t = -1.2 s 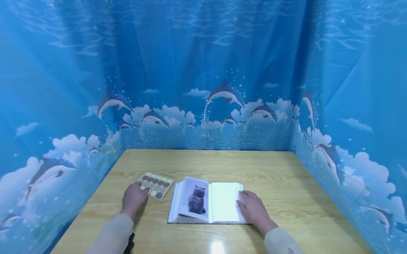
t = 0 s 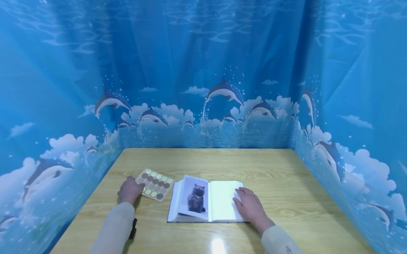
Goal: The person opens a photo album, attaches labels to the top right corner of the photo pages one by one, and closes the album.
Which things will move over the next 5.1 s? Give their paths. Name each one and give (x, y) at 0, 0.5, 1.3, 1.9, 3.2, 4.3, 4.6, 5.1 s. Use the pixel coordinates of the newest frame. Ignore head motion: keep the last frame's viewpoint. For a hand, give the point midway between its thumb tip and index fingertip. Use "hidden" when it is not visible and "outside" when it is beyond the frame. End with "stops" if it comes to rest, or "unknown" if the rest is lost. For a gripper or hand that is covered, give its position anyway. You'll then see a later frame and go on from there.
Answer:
sheet of round stickers: (155, 185) (156, 181) (158, 170) (181, 163) (206, 174) (212, 174) (210, 177) (206, 176)
round brown sticker: (160, 196) (163, 193) (172, 180) (194, 174) (219, 188) (223, 183) (219, 183) (217, 184)
left hand: (137, 184) (137, 177) (145, 164) (167, 159) (193, 167) (208, 180) (213, 184) (211, 184)

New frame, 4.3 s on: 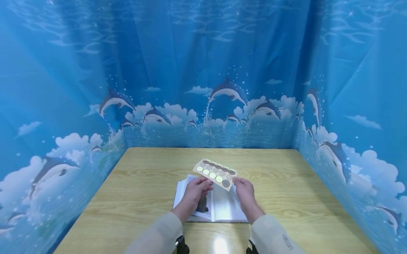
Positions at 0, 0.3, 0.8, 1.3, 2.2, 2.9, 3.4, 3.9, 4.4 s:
sheet of round stickers: (215, 174) (213, 177) (209, 176) (206, 172) (204, 171) (203, 173) (207, 174) (192, 176) (172, 177)
left hand: (211, 180) (216, 184) (214, 184) (215, 184) (215, 185) (215, 186) (212, 184) (194, 183) (169, 183)
right hand: (234, 179) (231, 180) (225, 181) (217, 185) (217, 187) (217, 188) (221, 185) (227, 185) (229, 187)

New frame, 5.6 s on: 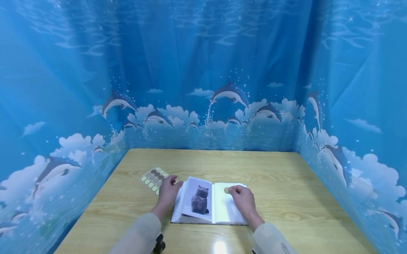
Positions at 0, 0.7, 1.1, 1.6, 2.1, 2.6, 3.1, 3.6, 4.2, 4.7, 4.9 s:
round brown sticker: (226, 190) (227, 190) (226, 190) (220, 184) (211, 181) (210, 181) (207, 185) (207, 186) hidden hidden hidden
left hand: (177, 179) (199, 188) (205, 201) (203, 205) stops
right hand: (229, 190) (229, 190) (227, 189) (221, 184) (212, 180) (210, 180) (206, 184) (206, 188) (205, 191) stops

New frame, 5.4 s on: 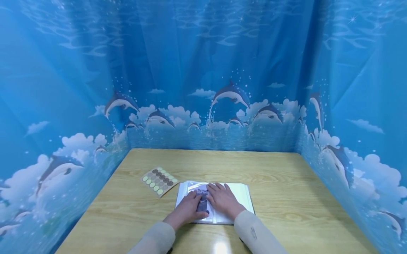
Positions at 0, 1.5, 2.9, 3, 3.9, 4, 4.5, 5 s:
left hand: (204, 205) (197, 196) (181, 195) (180, 195) unknown

